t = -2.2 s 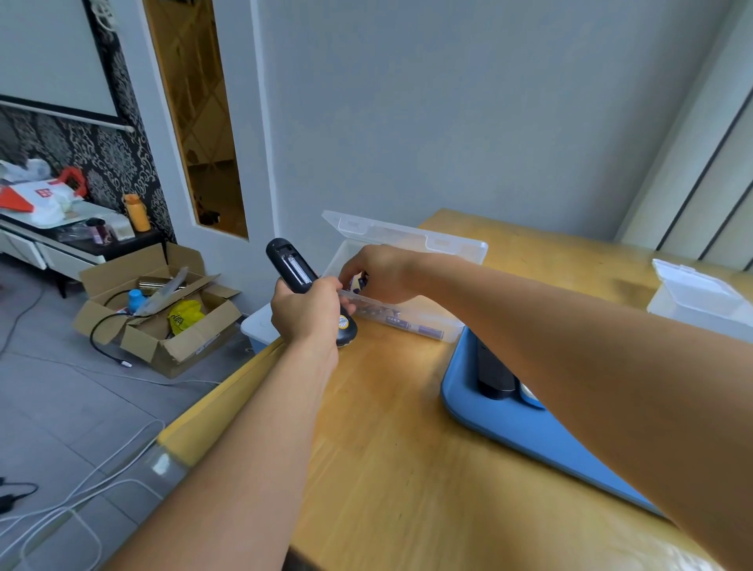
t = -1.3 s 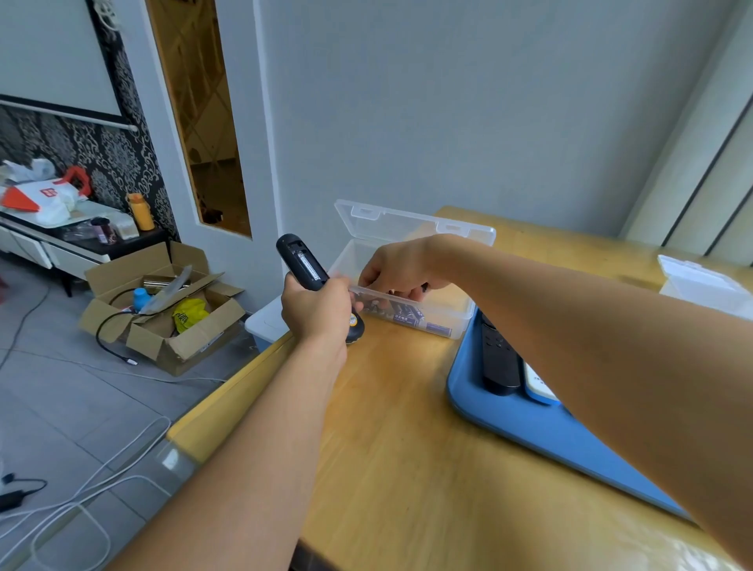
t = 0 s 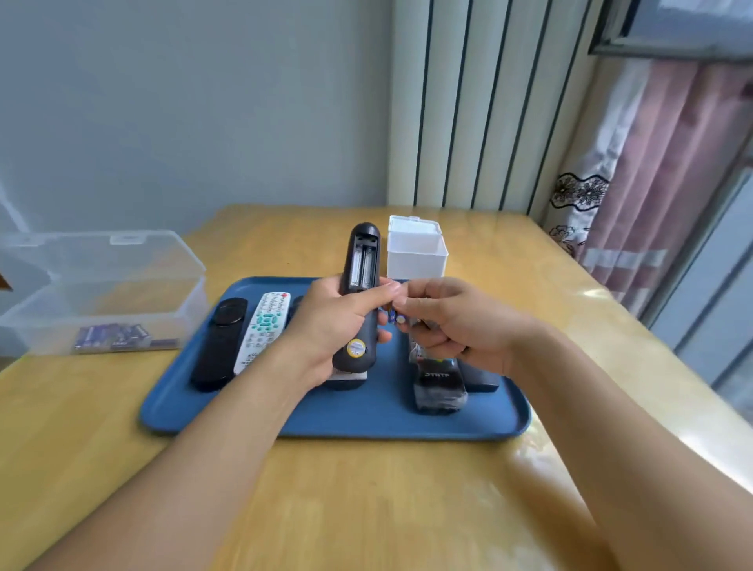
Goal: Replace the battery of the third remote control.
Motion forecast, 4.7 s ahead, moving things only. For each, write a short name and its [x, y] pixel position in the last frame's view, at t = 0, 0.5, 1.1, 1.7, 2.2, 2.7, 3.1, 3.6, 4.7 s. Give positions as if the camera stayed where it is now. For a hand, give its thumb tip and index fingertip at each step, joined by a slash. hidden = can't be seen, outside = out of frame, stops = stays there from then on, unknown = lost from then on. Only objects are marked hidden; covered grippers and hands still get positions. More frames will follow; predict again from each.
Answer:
rounded remote with black back and grey face: [359, 298] [358, 309] [376, 328] [381, 333] [379, 331] [380, 329] [378, 330] [370, 320] [358, 317]
blue and yellow battery: hidden [437, 265] [411, 264] [406, 269] [387, 284] [380, 300] [379, 305] [368, 286] [359, 268]
blue and yellow battery: [394, 316] [390, 318] [403, 342] [407, 352] [407, 349] [407, 350] [403, 352] [398, 330] [377, 291]
left hand: [397, 288]/[391, 289] [396, 293]/[390, 300] [418, 318]/[411, 311] [421, 325]/[416, 314] [423, 323]/[416, 311] [417, 319]/[414, 306] [419, 324]/[412, 303] [410, 302]/[403, 296] [365, 274]/[382, 290]
right hand: [394, 303]/[384, 313] [412, 265]/[430, 260] [399, 266]/[393, 244] [390, 279]/[410, 264] [396, 272]/[399, 261] [383, 278]/[384, 269] [383, 286]/[388, 278] [384, 267]/[391, 262] [369, 310]/[371, 274]

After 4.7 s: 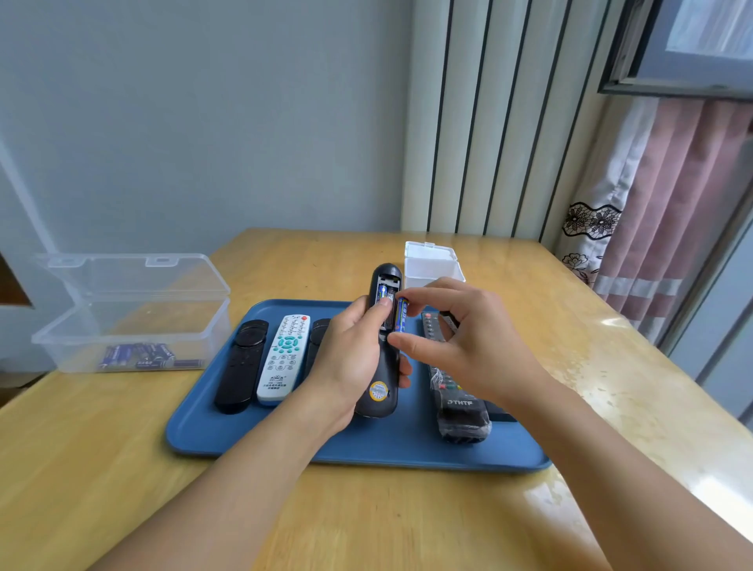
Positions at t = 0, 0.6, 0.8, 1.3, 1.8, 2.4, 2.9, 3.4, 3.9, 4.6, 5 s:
rounded remote with black back and grey face: [381, 341] [384, 340] [383, 340] [395, 343] [404, 348] [388, 338] [389, 339] [394, 341] [398, 338] [407, 344] [428, 305]
black battery cover with label: hidden hidden hidden hidden hidden [464, 335] [457, 300] [416, 315] [419, 309] [419, 307] hidden
blue and yellow battery: [382, 293] [383, 291] [381, 294] [396, 301] [404, 305] [390, 299] [389, 299] hidden hidden hidden hidden
blue and yellow battery: [401, 316] [395, 310] [392, 304] [406, 301] [415, 304] [401, 299] [398, 299] hidden hidden hidden hidden
left hand: [388, 299]/[405, 315] [390, 297]/[401, 318] [390, 302]/[399, 323] [412, 311]/[428, 315] [423, 316]/[437, 317] [407, 315]/[418, 308] [403, 309]/[413, 311] [402, 307]/[411, 315] [445, 335]/[414, 323] [429, 323]/[435, 322] [378, 296]/[376, 286]
right hand: [393, 335]/[395, 299] [394, 323]/[391, 301] [395, 320]/[389, 301] [403, 323]/[405, 307] [410, 327]/[400, 319] [447, 316]/[437, 292] [447, 281]/[422, 287] [410, 298]/[407, 311] [413, 291]/[413, 303] [420, 287]/[410, 293] [422, 315]/[433, 302]

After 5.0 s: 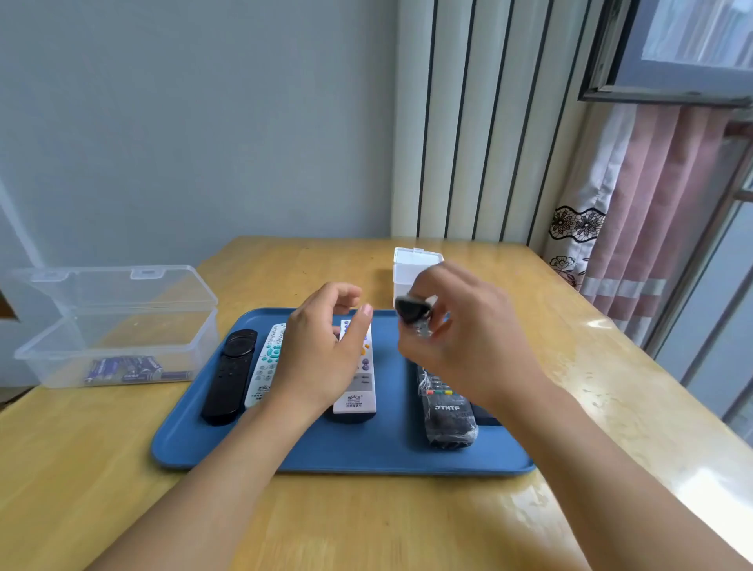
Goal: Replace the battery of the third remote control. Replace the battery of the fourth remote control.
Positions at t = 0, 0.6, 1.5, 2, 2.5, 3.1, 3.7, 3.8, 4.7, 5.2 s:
rounded remote with black back and grey face: [413, 313] [388, 361] [406, 384] stops
rectangular remote with dark back and white face: [356, 374] [356, 374] [345, 366] [351, 336] [388, 304] [374, 375] [375, 382] stops
plain dark battery cover: hidden hidden hidden hidden hidden [392, 308] [424, 294] [455, 287] [443, 311] [453, 302]
left hand: [365, 305]/[363, 295] [364, 344]/[356, 346] [303, 350]/[335, 335] [300, 349]/[331, 334] [305, 269]/[354, 296] [395, 323]/[405, 326] [409, 331]/[409, 338] [406, 326]/[406, 334] [406, 332]/[409, 333] [403, 333]/[406, 336]
right hand: [408, 323]/[418, 310] [376, 417]/[398, 378] [335, 420]/[321, 387] [372, 357]/[368, 351] [461, 282]/[441, 271] [395, 318]/[397, 291] [426, 283]/[425, 284] [458, 272]/[455, 274] [399, 303]/[410, 311] [406, 293]/[415, 295]

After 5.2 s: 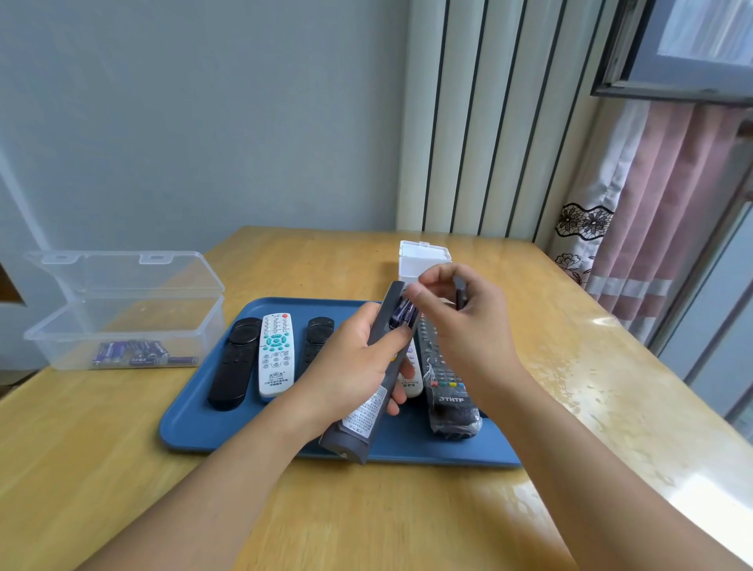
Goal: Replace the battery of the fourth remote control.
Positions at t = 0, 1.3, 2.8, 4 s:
rectangular remote with dark back and white face: [374, 371] [372, 374] [328, 339] [102, 338]
plain dark battery cover: [460, 294] [423, 330] hidden hidden
left hand: [409, 324]/[411, 327] [394, 302]/[403, 339] [322, 267]/[359, 298] [159, 310]/[169, 305]
right hand: [413, 284]/[422, 286] [404, 338]/[414, 332] [412, 250]/[404, 266] [232, 294]/[221, 309]

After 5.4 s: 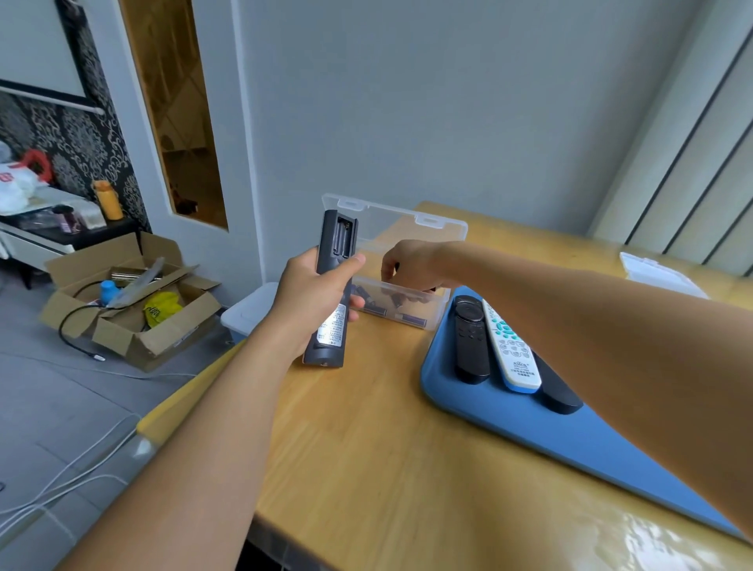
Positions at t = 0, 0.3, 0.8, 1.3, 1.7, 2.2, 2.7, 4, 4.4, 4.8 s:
rectangular remote with dark back and white face: [332, 288] [340, 289] [576, 340] [706, 407] [692, 418] [708, 419] [684, 403] [685, 396] [703, 398] [709, 401]
plain dark battery cover: hidden [425, 244] [750, 281] outside outside outside outside outside outside outside
dark purple battery: hidden [405, 271] [659, 274] outside outside outside [722, 325] [709, 317] [737, 322] [747, 329]
dark purple battery: hidden hidden [677, 295] hidden hidden hidden outside [748, 328] outside [752, 357]
left hand: [363, 253]/[354, 256] [372, 254]/[366, 254] [593, 263]/[627, 301] outside [751, 354]/[739, 384] outside [735, 335]/[738, 364] [739, 335]/[729, 346] outside outside/[747, 315]
right hand: [400, 289]/[389, 292] [407, 253]/[402, 265] [682, 257]/[669, 270] outside [748, 331]/[735, 341] outside/[735, 345] outside outside outside outside/[751, 325]

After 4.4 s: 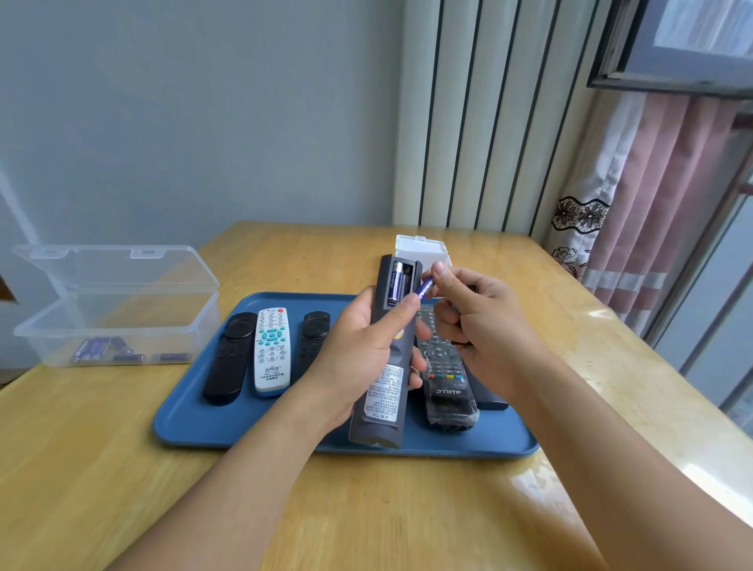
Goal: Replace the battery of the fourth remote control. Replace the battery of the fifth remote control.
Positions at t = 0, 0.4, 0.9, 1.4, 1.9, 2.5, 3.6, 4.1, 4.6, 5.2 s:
rectangular remote with dark back and white face: [387, 352] [394, 353] [392, 353] [387, 354] [378, 357] [377, 364] [379, 377] [377, 355] [363, 327] [344, 352]
plain dark battery cover: [460, 291] [459, 293] [457, 294] [458, 300] [451, 320] [438, 286] [402, 320] [400, 291] hidden hidden
dark purple battery: [395, 284] [404, 286] [407, 289] [404, 301] [392, 290] [397, 297] hidden hidden hidden hidden
dark purple battery: [425, 287] [421, 306] [423, 312] [413, 303] [402, 291] [407, 298] hidden hidden hidden hidden
left hand: [420, 295]/[419, 300] [433, 321]/[408, 275] [432, 323]/[409, 271] [426, 317]/[411, 284] [411, 299]/[405, 287] [416, 308]/[410, 296] [436, 368]/[420, 315] [436, 330]/[412, 288] [330, 326]/[321, 318] [327, 342]/[311, 316]
right hand: [434, 270]/[422, 283] [417, 286]/[420, 281] [407, 282]/[429, 280] [410, 280]/[425, 284] [453, 284]/[411, 285] [440, 271]/[432, 262] [399, 307]/[404, 294] [399, 295]/[398, 268] [378, 354]/[359, 334] [351, 401]/[348, 374]

